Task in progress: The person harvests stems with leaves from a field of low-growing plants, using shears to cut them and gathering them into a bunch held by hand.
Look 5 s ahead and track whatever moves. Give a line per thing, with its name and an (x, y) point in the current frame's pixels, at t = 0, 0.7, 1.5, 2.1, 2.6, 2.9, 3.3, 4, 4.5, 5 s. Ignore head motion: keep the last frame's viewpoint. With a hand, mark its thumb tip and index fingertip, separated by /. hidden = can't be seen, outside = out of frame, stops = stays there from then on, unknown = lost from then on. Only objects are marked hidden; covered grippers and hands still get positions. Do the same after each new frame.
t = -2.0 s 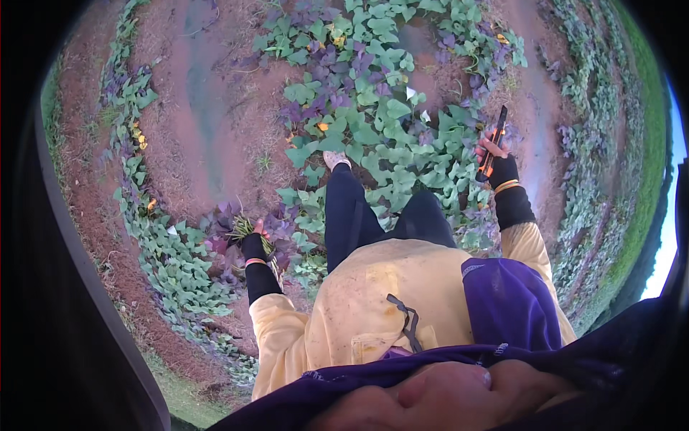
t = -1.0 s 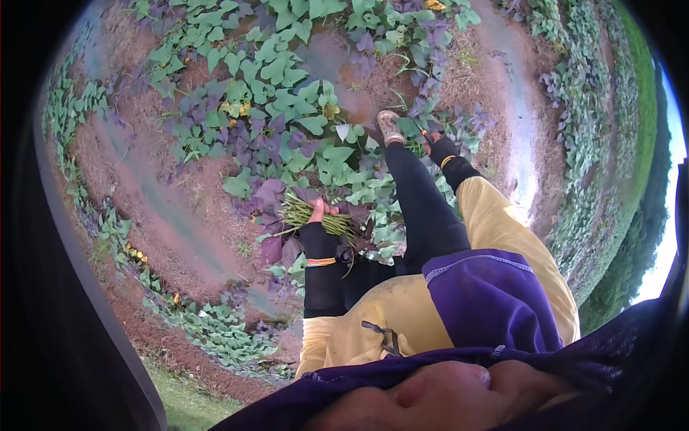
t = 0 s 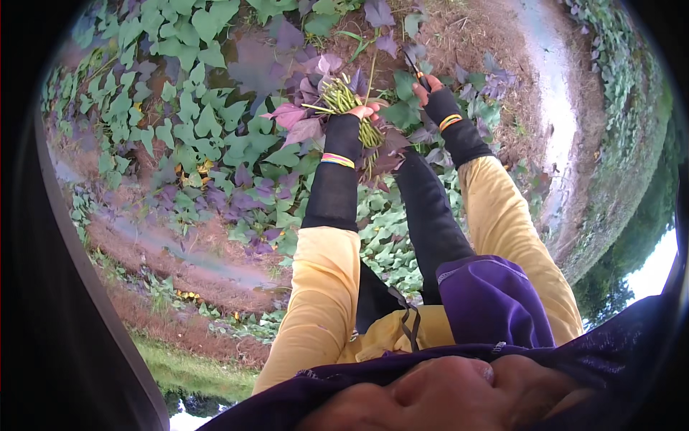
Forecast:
bunch of purple-leaved stems: (344, 108) (345, 167) (305, 183) (313, 170) (333, 134) (327, 140) (311, 162) (313, 212) (314, 205) (319, 236)
orange and black cutting tool: (419, 74) (392, 114) (346, 176) (449, 8) (372, 154) (366, 169) (417, 122) (374, 116) (354, 191) (337, 171)
left hand: (362, 111)/(368, 110) (355, 162)/(363, 147) (319, 178)/(320, 167) (298, 160)/(309, 138) (354, 131)/(361, 135) (348, 150)/(344, 136) (333, 180)/(334, 159) (331, 207)/(326, 194) (320, 206)/(320, 182) (316, 234)/(323, 214)
right hand: (406, 85)/(411, 79) (379, 110)/(377, 109) (346, 182)/(342, 172) (433, 30)/(437, 20) (365, 167)/(368, 158) (364, 180)/(364, 166) (419, 132)/(416, 121) (361, 143)/(363, 132) (360, 201)/(353, 193) (330, 190)/(329, 189)

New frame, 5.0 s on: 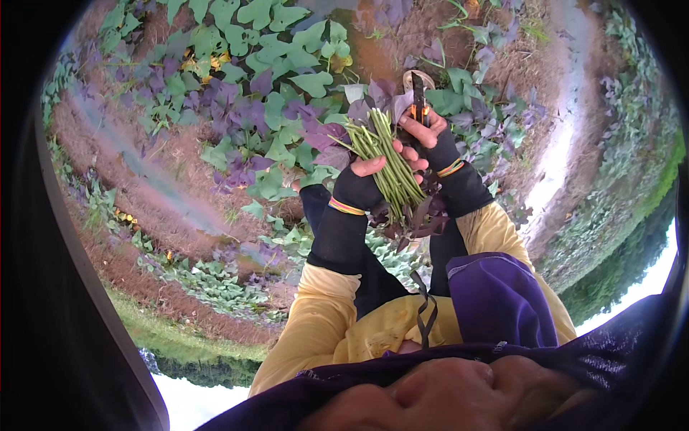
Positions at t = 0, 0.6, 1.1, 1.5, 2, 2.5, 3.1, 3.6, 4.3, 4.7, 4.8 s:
bunch of purple-leaved stems: (382, 162) (335, 51) (382, 29) (399, 48) (362, 156) (315, 186) (296, 210) (284, 204) (297, 184) (308, 184) (304, 188)
orange and black cutting tool: (419, 108) (397, 53) (455, 12) (474, 26) (388, 84) (341, 172) (293, 163) (255, 168) (335, 136) (323, 124) (301, 126)
left hand: (382, 157)/(397, 140) (372, 47)/(371, 50) (402, 21)/(408, 17) (399, 37)/(414, 32) (362, 145)/(374, 136) (317, 179)/(318, 163) (287, 211)/(298, 188) (278, 193)/(284, 195) (301, 175)/(306, 173) (317, 183)/(317, 173) (312, 185)/(314, 175)
right hand: (402, 123)/(396, 123) (398, 64)/(404, 53) (454, 15)/(461, 8) (463, 31)/(465, 26) (377, 87)/(376, 80) (343, 178)/(333, 167) (292, 178)/(297, 179) (265, 168)/(255, 163) (337, 154)/(341, 139) (324, 138)/(321, 126) (308, 134)/(305, 126)

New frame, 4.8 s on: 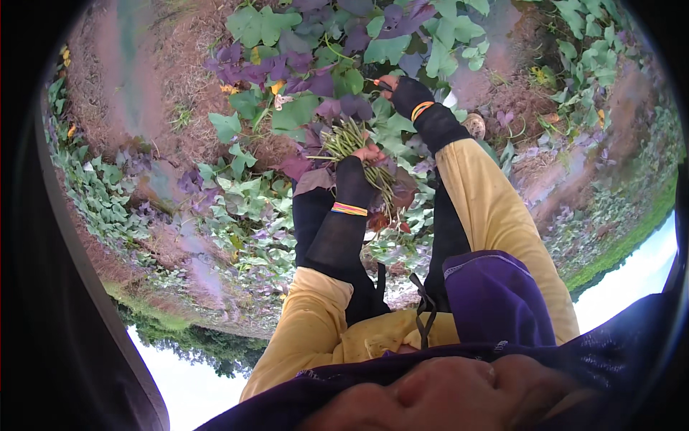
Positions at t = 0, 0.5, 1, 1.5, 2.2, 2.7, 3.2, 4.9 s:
bunch of purple-leaved stems: (350, 149) (370, 152) (373, 129) (366, 122) (320, 83) (324, 67) (382, 110) (400, 112)
orange and black cutting tool: (379, 83) (420, 102) (420, 99) (438, 90) outside (338, 118) (382, 13) (408, 22)
left hand: (368, 154)/(370, 143) (384, 156)/(388, 139) (388, 121)/(396, 112) (386, 117)/(393, 107) (316, 80)/(318, 76) (356, 71)/(362, 80) (408, 122)/(408, 113) (429, 132)/(433, 126)
right hand: (381, 96)/(381, 85) (410, 98)/(411, 102) (425, 109)/(415, 90) (418, 108)/(420, 100) outside (332, 128)/(330, 112) (395, 16)/(383, 12) (397, 37)/(405, 43)

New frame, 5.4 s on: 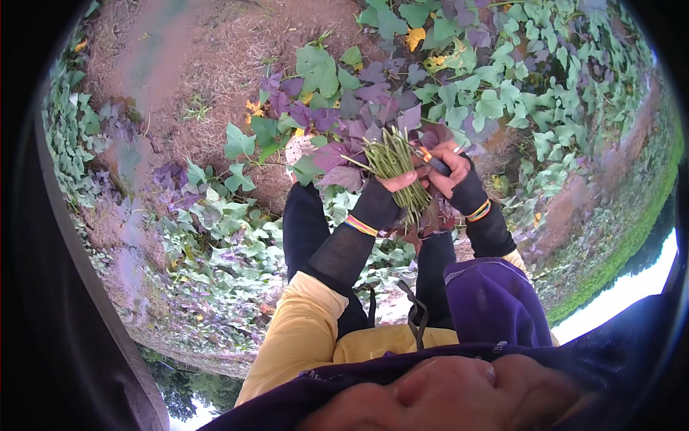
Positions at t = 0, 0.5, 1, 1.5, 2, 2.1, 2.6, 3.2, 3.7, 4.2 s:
bunch of purple-leaved stems: (394, 167) (408, 181) (375, 159) (372, 180) (365, 186) (368, 187) (372, 186) (366, 147) (354, 137) (272, 123)
orange and black cutting tool: (430, 158) (443, 129) (463, 166) (422, 181) (434, 150) (423, 151) (420, 145) (401, 145) (406, 87) outside
left hand: (411, 171)/(414, 154) (418, 190)/(428, 174) (393, 159)/(393, 155) (392, 195)/(390, 199) (385, 201)/(386, 205) (385, 199)/(386, 202) (389, 196)/(392, 192) (382, 148)/(381, 123) (351, 132)/(365, 115) (279, 109)/(279, 98)
right hand: (430, 166)/(428, 154) (428, 147)/(426, 147) (450, 177)/(451, 178) (416, 196)/(417, 190) (432, 158)/(435, 151) (421, 159)/(423, 151) (412, 150)/(414, 154) (405, 155)/(396, 137) (394, 121)/(394, 109) outside

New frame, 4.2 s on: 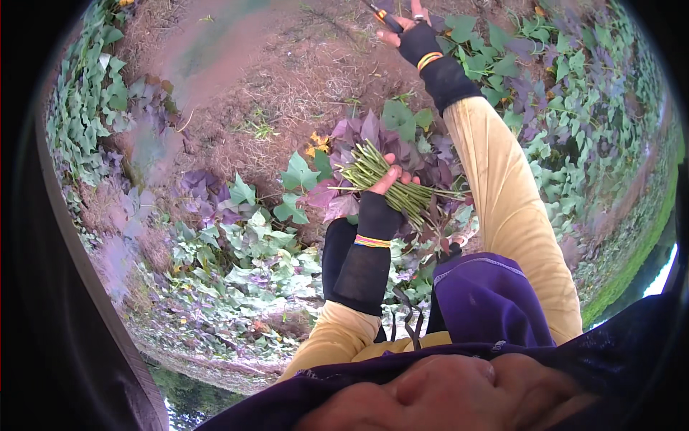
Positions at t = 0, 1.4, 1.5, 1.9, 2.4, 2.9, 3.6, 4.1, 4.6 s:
bunch of purple-leaved stems: (382, 181) (446, 156) (448, 173) (452, 266) (599, 400) (598, 427) hidden outside (593, 427)
orange and black cutting tool: (384, 16) (527, 105) (517, 114) (529, 234) (604, 380) hidden hidden hidden (609, 400)
left hand: (393, 172)/(391, 159) (469, 175)/(466, 159) (467, 189)/(463, 171) (466, 285)/(465, 260) (599, 412)/(623, 372) unknown
right hand: (384, 35)/(393, 21) (524, 116)/(529, 111) (507, 123)/(505, 130) (523, 238)/(519, 227) (597, 380)/(609, 381) unknown

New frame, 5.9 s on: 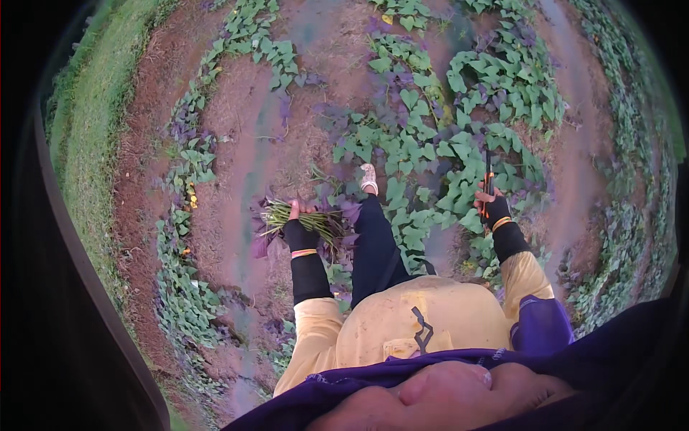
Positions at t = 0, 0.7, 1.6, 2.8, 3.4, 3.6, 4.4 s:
bunch of purple-leaved stems: (301, 221) (377, 158) (430, 183) (423, 173) (426, 173) (428, 170) (425, 162)
orange and black cutting tool: (488, 181) (422, 93) (455, 156) (453, 164) (451, 158) (446, 158) (439, 165)
left hand: (294, 202)/(296, 205) (390, 152)/(390, 154) (440, 191)/(441, 193) (429, 166)/(431, 166) (432, 169)/(436, 169) (433, 164)/(437, 165) (433, 161)/(434, 166)
right hand: (478, 193)/(480, 185) (423, 98)/(424, 93) (453, 161)/(453, 158) (454, 168)/(450, 161) (444, 164)/(447, 164) (438, 165)/(440, 164) (439, 170)/(440, 165)

